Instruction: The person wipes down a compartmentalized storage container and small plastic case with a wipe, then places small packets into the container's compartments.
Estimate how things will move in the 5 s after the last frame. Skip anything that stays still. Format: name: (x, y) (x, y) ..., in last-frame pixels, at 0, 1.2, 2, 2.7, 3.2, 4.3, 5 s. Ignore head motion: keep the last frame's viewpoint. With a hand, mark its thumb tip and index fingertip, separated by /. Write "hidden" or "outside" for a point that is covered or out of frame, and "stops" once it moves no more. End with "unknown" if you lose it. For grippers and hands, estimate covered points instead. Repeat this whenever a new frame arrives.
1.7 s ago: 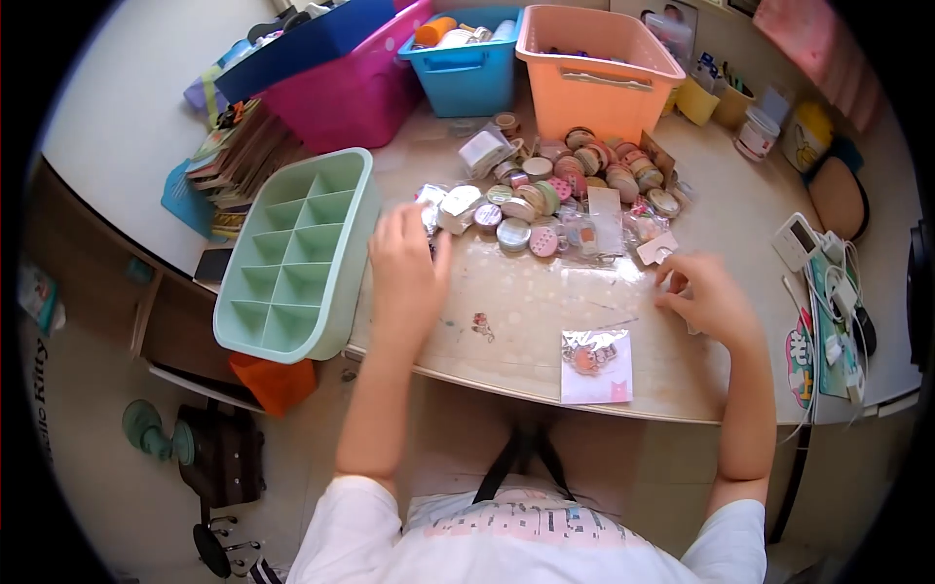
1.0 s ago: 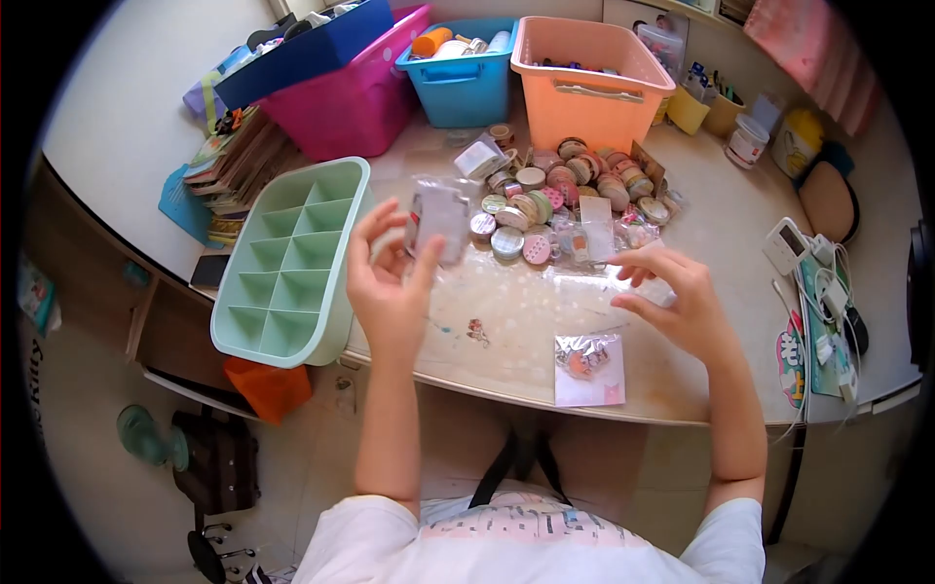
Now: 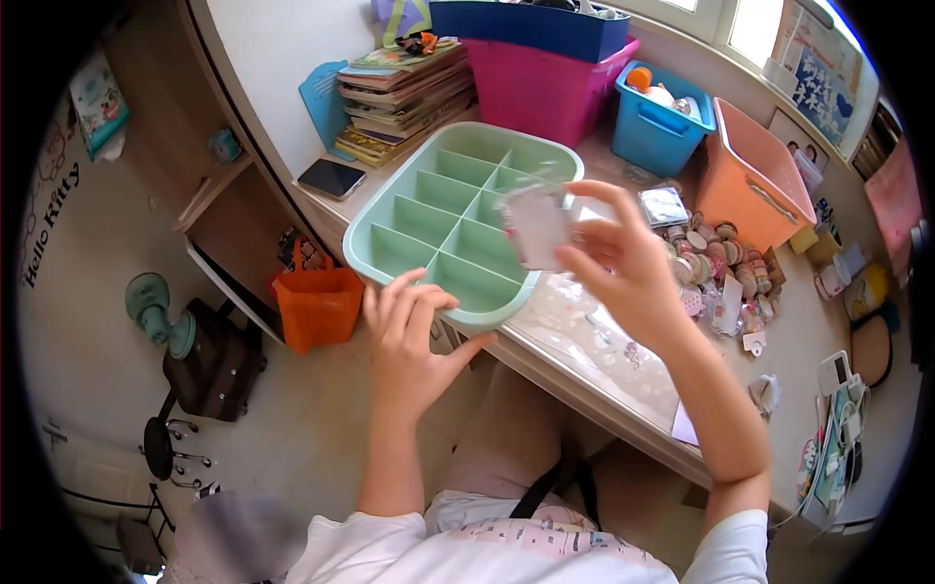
clear packet with white card: (535, 223) (503, 321) stops
small clear packet of trinkets: (784, 307) (784, 307) (792, 306) (758, 324) (788, 356) hidden (790, 356)
left hand: (475, 331)/(449, 307) (678, 276)/(697, 241) (738, 291)/(746, 276) (740, 321)/(736, 307) (718, 322)/(729, 282) (707, 338)/(731, 303) (659, 213)/(648, 199)
right hand: (558, 260)/(565, 201) (743, 356)/(749, 348) (790, 306)/(788, 301) (759, 326)/(751, 315) (792, 351)/(787, 345) (746, 341)/(759, 315) (758, 336)/(752, 319)

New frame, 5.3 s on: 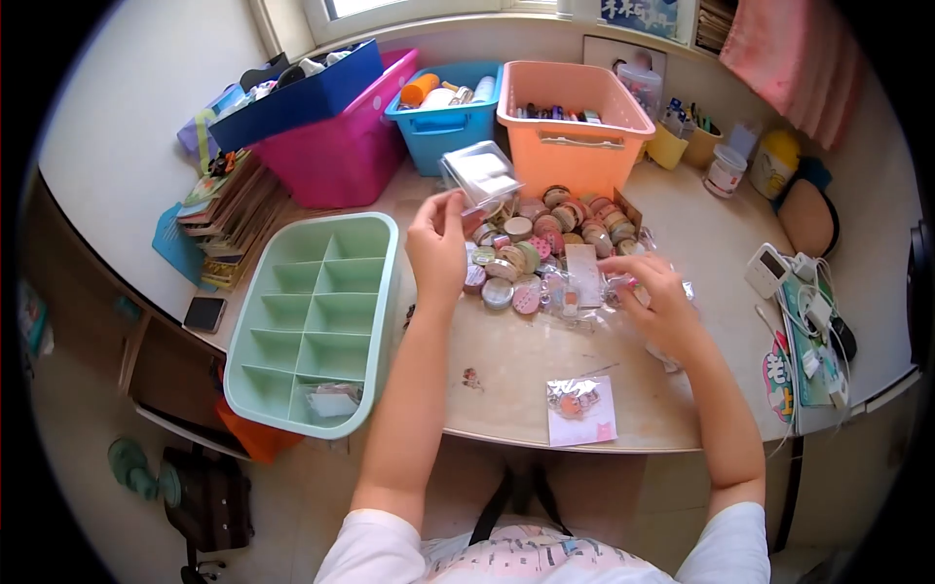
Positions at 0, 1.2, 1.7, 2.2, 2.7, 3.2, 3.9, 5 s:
white wipe: (665, 355) (665, 355) (665, 355) (665, 355) (664, 346) (539, 431) (518, 417) (518, 391)
clear hinged plastic case: (481, 178) (587, 270) (583, 293) (596, 321) (541, 337) (495, 380) (534, 384) (525, 381)
folded white paper insert: (484, 177) (594, 270) (614, 288) (727, 287) (741, 308) stops
left hand: (454, 195)/(462, 195) (563, 249)/(570, 243) (570, 249)/(586, 262) (586, 277)/(599, 289) (529, 298)/(537, 290) (475, 367)/(457, 340) (530, 442)/(509, 384) (531, 440)/(506, 384)
right hand: (618, 289)/(605, 266) (602, 294)/(613, 252) (630, 275)/(626, 251) (732, 284)/(733, 266) (667, 358)/(672, 334) (564, 433)/(561, 416) (533, 433)/(529, 413) (532, 402)/(524, 394)

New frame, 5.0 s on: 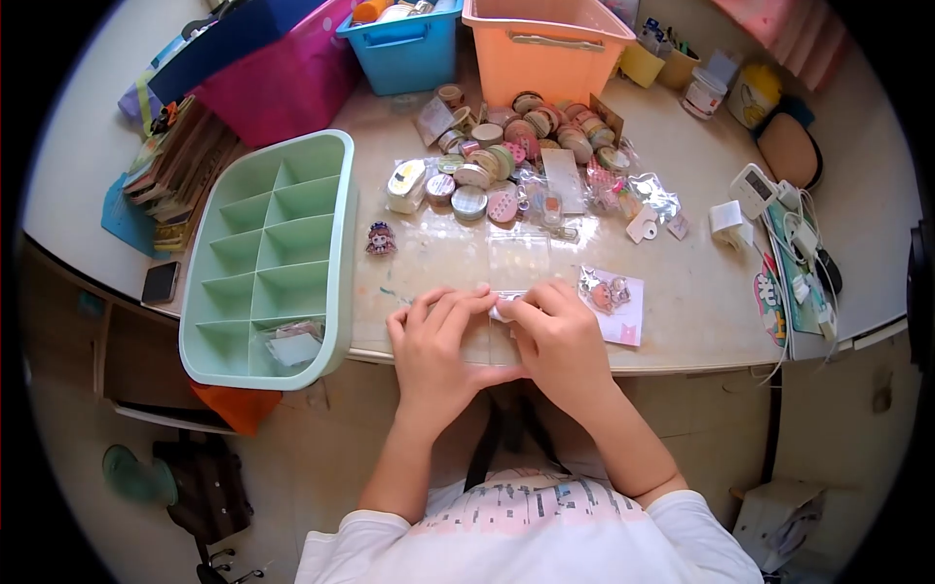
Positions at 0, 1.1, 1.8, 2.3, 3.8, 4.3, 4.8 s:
white wipe: (503, 310) (519, 355) (522, 354) (566, 275) (522, 306) (594, 269) (523, 337)
clear hinged plastic case: (510, 296) (522, 301) (521, 301) (529, 313) (536, 323) (537, 316) (527, 322)
left hand: (523, 366)/(489, 302) (526, 370)/(489, 301) (526, 369)/(489, 301) (532, 379)/(491, 306) (539, 382)/(491, 329) (532, 373)/(484, 312) (526, 365)/(490, 292)
right hand: (520, 320)/(511, 312) (537, 358)/(529, 349) (542, 353)/(539, 345) (585, 291)/(580, 274) (549, 299)/(542, 294) (588, 255)/(575, 254) (543, 352)/(535, 334)

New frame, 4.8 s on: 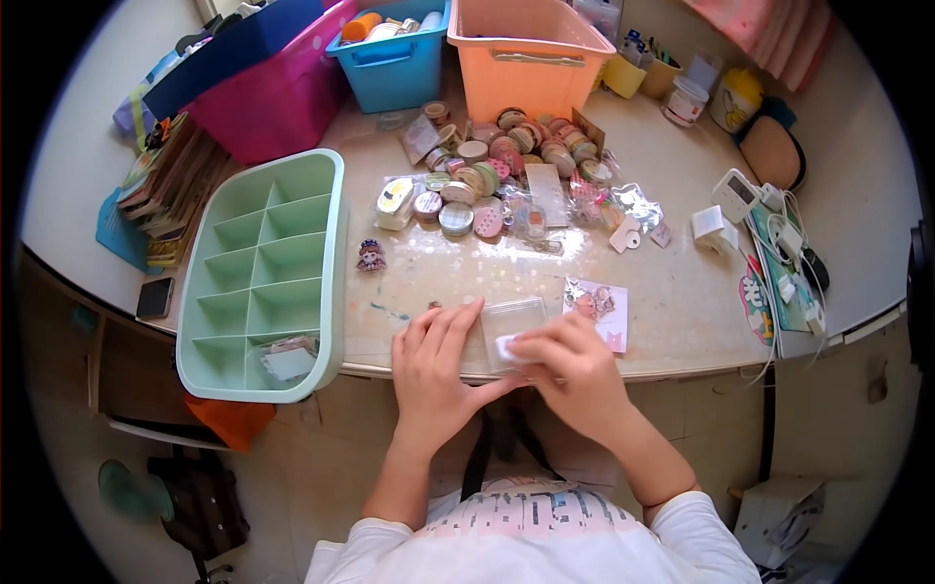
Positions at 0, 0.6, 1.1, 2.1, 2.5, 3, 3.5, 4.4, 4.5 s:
white wipe: (510, 347) (524, 302) (509, 298) (529, 375) (512, 380) (585, 307) hidden hidden hidden
left hand: (515, 374)/(478, 305) (510, 369)/(479, 306) (511, 369)/(480, 307) (534, 383)/(542, 278) (520, 389)/(519, 288) (536, 371)/(520, 271) (541, 376)/(519, 270) (522, 377)/(500, 272) (520, 376)/(498, 274)
right hand: (530, 361)/(522, 344) (538, 328)/(528, 302) (524, 328)/(514, 306) (550, 366)/(538, 357) (536, 361)/(520, 351) (582, 322)/(583, 302) (530, 340)/(518, 325) (527, 346)/(512, 332) (520, 359)/(502, 347)

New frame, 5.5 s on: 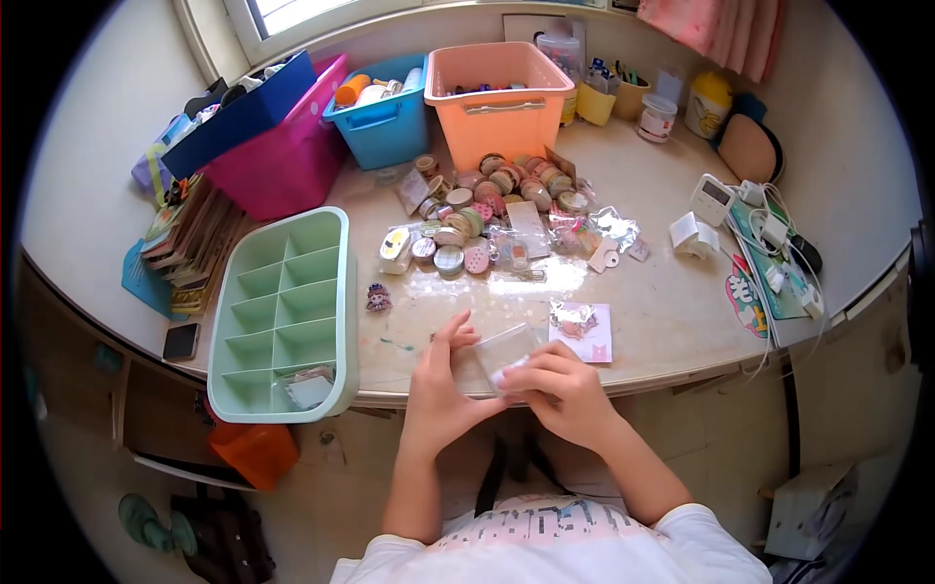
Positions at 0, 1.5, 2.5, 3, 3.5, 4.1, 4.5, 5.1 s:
white wipe: (501, 380) (475, 397) (512, 327) (511, 332) (532, 318) (564, 318) (575, 327) hidden
clear hinged plastic case: (508, 355) (489, 355) (492, 365) (493, 369) (512, 349) (527, 343) (476, 326) (489, 356)
left hand: (511, 392)/(467, 313) (505, 390)/(492, 313) (516, 366)/(514, 357) (520, 360)/(515, 341) (525, 358)/(524, 336) (534, 358)/(530, 331) (470, 326)/(485, 307) (465, 344)/(502, 315)
right hand: (526, 384)/(510, 372) (499, 384)/(482, 377) (513, 362)/(501, 345) (529, 358)/(513, 342) (548, 339)/(533, 323) (564, 334)/(561, 315) (571, 344)/(572, 323) (512, 383)/(489, 365)

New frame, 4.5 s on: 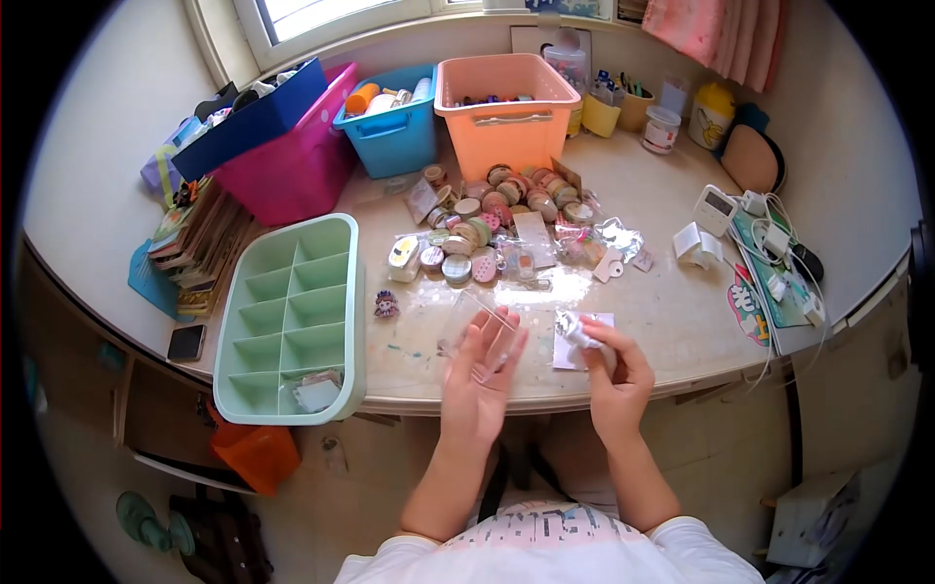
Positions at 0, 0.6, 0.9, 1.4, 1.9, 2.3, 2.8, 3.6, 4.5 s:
white wipe: (580, 334) hidden hidden hidden (676, 321) stops
clear hinged plastic case: (484, 333) (495, 362) (492, 366) (485, 353) (526, 364) (534, 355) (547, 343) (549, 360) (554, 354)
folded white paper insert: (697, 245) (697, 245) (697, 245) (697, 245) (697, 245) (697, 245) (697, 245) (693, 244) (653, 262)
left hand: (478, 333)/(493, 314) (472, 351)/(509, 322) (468, 354)/(512, 329) (462, 339)/(477, 315) (549, 398)/(522, 308) (552, 391)/(526, 306) (534, 385)/(515, 309) (499, 348)/(490, 329) (508, 380)/(486, 330)
right hand: (576, 352)/(577, 330) (518, 388)/(496, 370) (519, 397)/(497, 385) (606, 362)/(605, 341) (532, 390)/(537, 321) (537, 383)/(539, 326) (593, 324)/(559, 327) (687, 238)/(712, 232) (657, 268)/(665, 237)

